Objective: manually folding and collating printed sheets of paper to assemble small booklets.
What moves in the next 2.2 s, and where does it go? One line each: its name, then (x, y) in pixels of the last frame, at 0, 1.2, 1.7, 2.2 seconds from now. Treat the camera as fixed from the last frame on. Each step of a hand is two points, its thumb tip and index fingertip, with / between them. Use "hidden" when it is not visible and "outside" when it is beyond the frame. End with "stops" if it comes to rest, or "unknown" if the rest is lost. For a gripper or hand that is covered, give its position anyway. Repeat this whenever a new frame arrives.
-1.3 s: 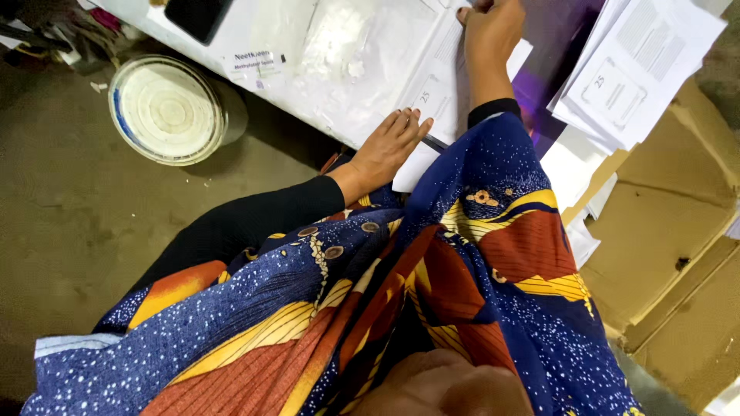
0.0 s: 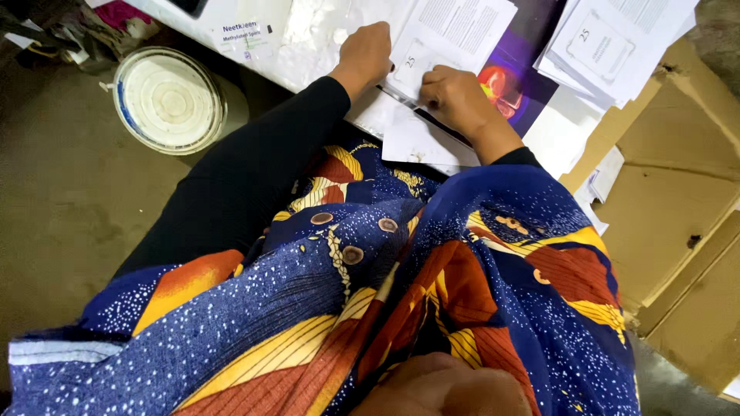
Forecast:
folded printed sheet numbered 25: (449, 42) (438, 47) (442, 48) (434, 32)
left hand: (385, 63)/(383, 51) (381, 105)/(390, 87) (377, 100)/(386, 83) (377, 105)/(383, 88)
right hand: (428, 105)/(426, 106) (387, 72)/(390, 66) (392, 51)/(396, 45) outside

